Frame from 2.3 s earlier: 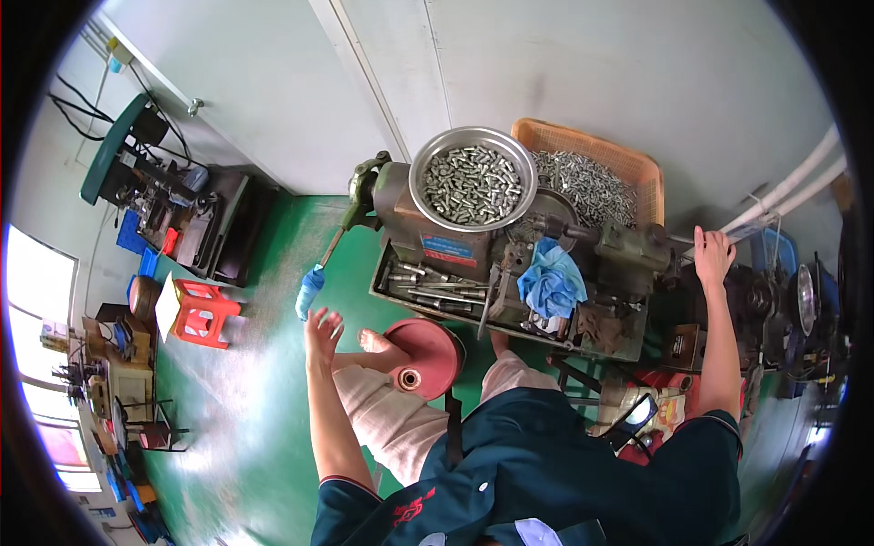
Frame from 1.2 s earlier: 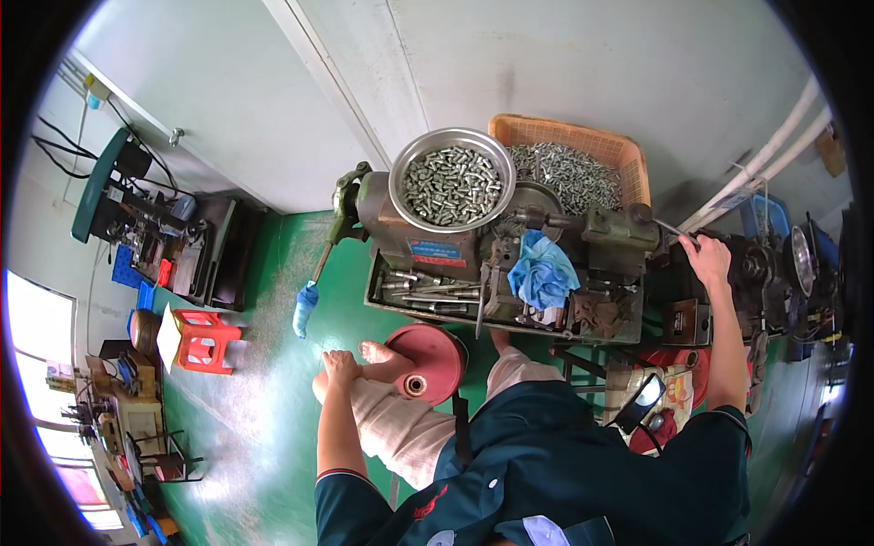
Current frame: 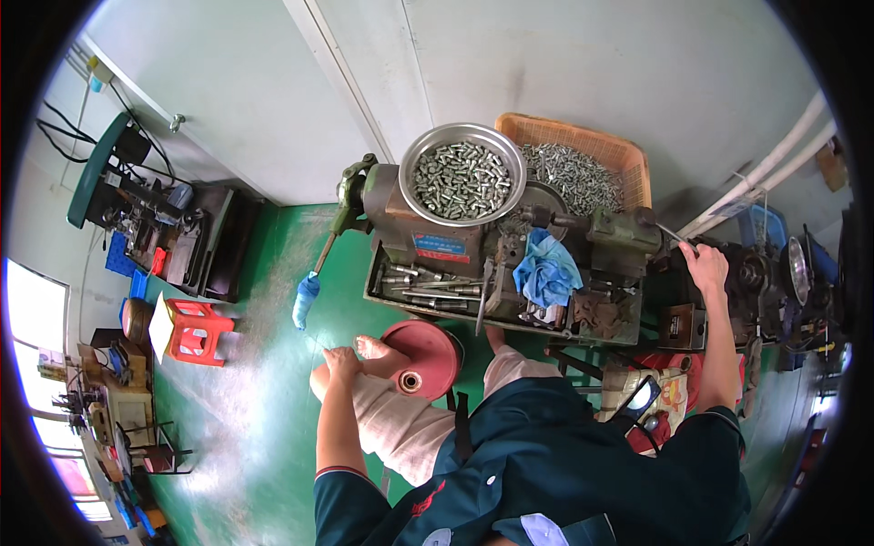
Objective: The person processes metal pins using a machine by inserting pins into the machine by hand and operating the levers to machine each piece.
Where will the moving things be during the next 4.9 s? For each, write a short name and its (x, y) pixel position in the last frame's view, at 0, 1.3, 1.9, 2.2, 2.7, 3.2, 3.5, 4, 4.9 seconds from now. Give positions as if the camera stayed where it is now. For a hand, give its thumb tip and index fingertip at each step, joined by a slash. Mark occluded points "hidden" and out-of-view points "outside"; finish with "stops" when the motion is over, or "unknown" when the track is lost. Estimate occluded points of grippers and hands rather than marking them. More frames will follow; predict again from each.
metal lathe lever with black knob: (673, 235) (640, 196) stops
left hand: (358, 368)/(349, 361) (405, 420)/(405, 405) (460, 411)/(445, 395) (466, 410)/(450, 396) (470, 407)/(455, 393) (466, 404)/(462, 388) (444, 399)/(448, 377) (429, 411)/(453, 380) (443, 413)/(465, 381)
right hand: (683, 243)/(700, 258) (542, 180)/(544, 165) (488, 374)/(489, 366) (479, 392)/(477, 384) (478, 389)/(476, 385) (481, 387)/(477, 383) (500, 414)/(499, 415) (484, 383)/(484, 379) (487, 385)/(485, 380)

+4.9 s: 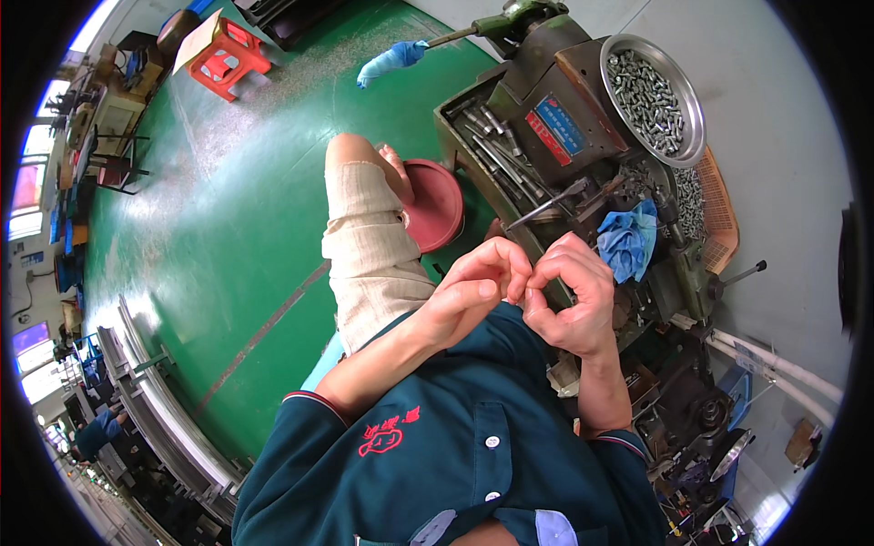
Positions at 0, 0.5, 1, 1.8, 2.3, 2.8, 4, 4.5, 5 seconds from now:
lathe lever with blue-wrapped handle: (437, 41) (437, 41) (437, 41) (437, 41) (437, 41) (437, 41) (414, 44) (423, 53) (450, 70)
left hand: (486, 287)/(523, 270) (470, 269)/(513, 258) (473, 272)/(516, 261) (489, 275)/(518, 246) unknown
right hand: (533, 291)/(543, 286) (540, 283)/(548, 282) (531, 283)/(539, 279) (533, 330)/(538, 330) (535, 285)/(544, 281) (574, 256)/(590, 261) (642, 171)/(644, 167) (632, 169)/(633, 166) (647, 167)/(650, 168)

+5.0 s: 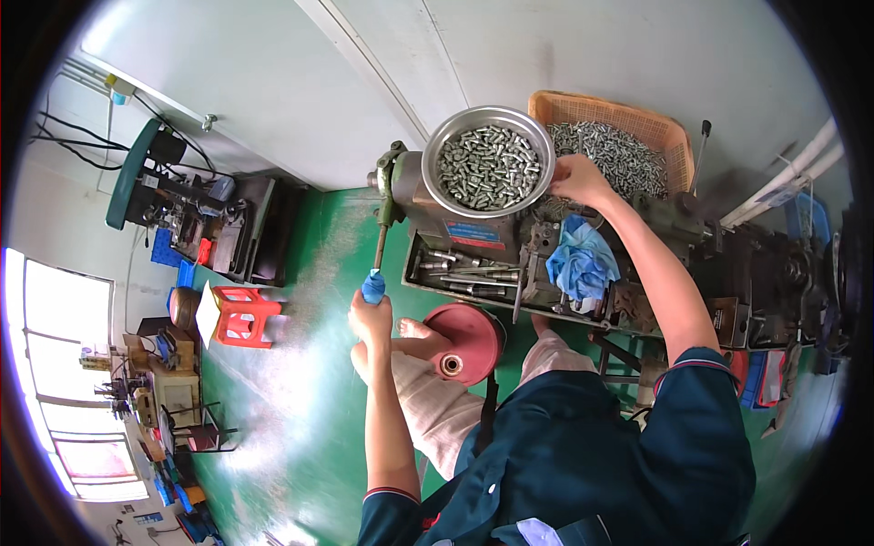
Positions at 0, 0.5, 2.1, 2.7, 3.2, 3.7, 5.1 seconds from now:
small metal pin: hidden hidden hidden hidden (464, 144) (559, 104) hidden
right hand: (555, 185)/(558, 181) (483, 150)/(485, 140) (485, 149)/(479, 149) (483, 145)/(481, 146) (485, 147)/(480, 148) (559, 120)/(555, 108) (544, 196)/(546, 189)

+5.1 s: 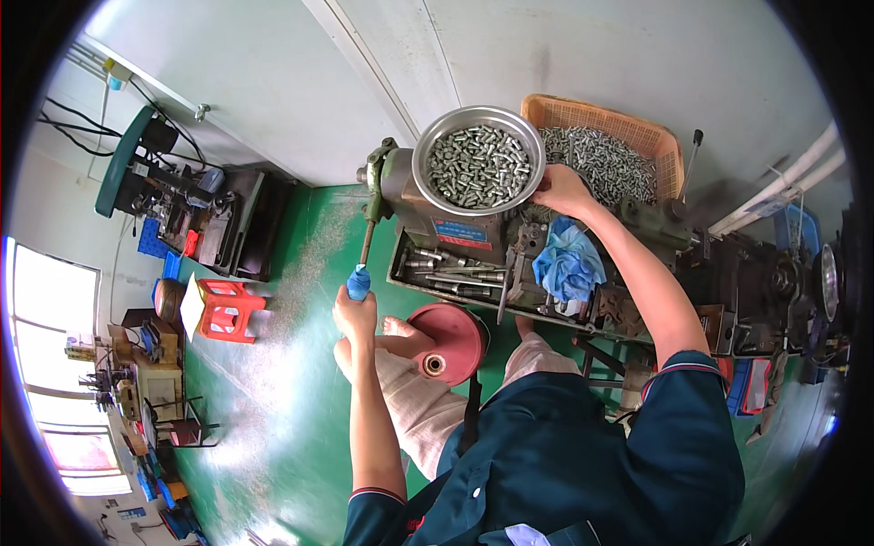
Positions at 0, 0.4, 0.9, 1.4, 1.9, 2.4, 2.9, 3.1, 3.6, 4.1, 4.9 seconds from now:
lathe lever with blue-wrapped handle: (365, 254) (364, 255) (363, 255) (363, 254) (364, 254) (346, 248) (340, 245) stops
metal lathe lever with black knob: (691, 162) (691, 162) (691, 162) (691, 162) (691, 162) (691, 162) (687, 174) (704, 199) (706, 228) stops
left hand: (365, 292)/(355, 294) (365, 292)/(356, 294) (364, 292)/(356, 294) (365, 292)/(355, 294) (365, 292)/(356, 294) (335, 284)/(331, 280) (327, 279)/(324, 275) stops
right hand: (533, 198)/(535, 191) (532, 197)/(535, 189) (534, 195)/(533, 187) (532, 200)/(535, 193) (531, 200)/(533, 193) (532, 198)/(535, 190) (659, 142)/(671, 142) (708, 181)/(719, 184) (721, 240)/(740, 258) stops

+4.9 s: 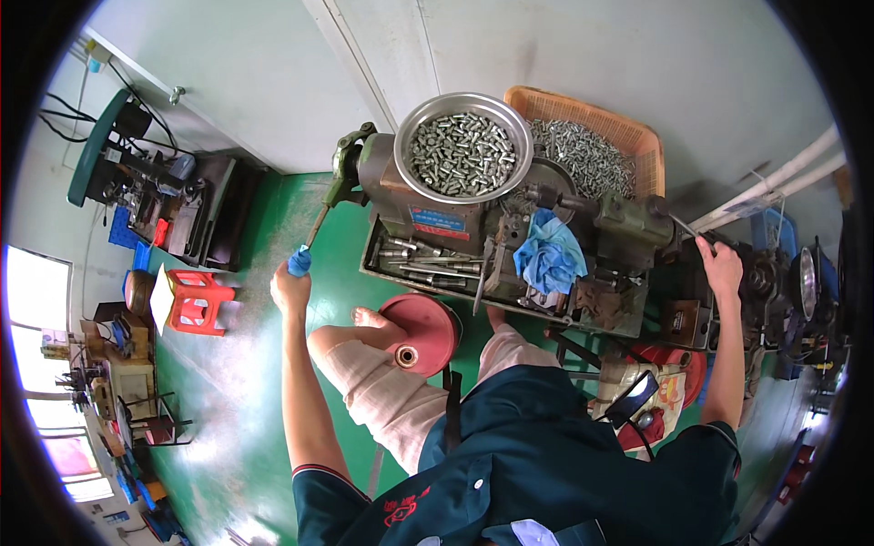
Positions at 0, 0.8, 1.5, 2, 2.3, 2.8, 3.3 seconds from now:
lathe lever with blue-wrapped handle: (311, 236) (317, 237) (330, 238) (340, 240) stops
metal lathe lever with black knob: (686, 228) (667, 156) stops
small metal pin: hidden hidden hidden hidden hidden (456, 169) (544, 117)
right hand: (701, 238)/(716, 252) (512, 186)/(514, 180) (561, 143)/(564, 140) (467, 170)/(464, 166) (467, 178)/(460, 172) (469, 171)/(468, 162) (548, 116)/(549, 111)

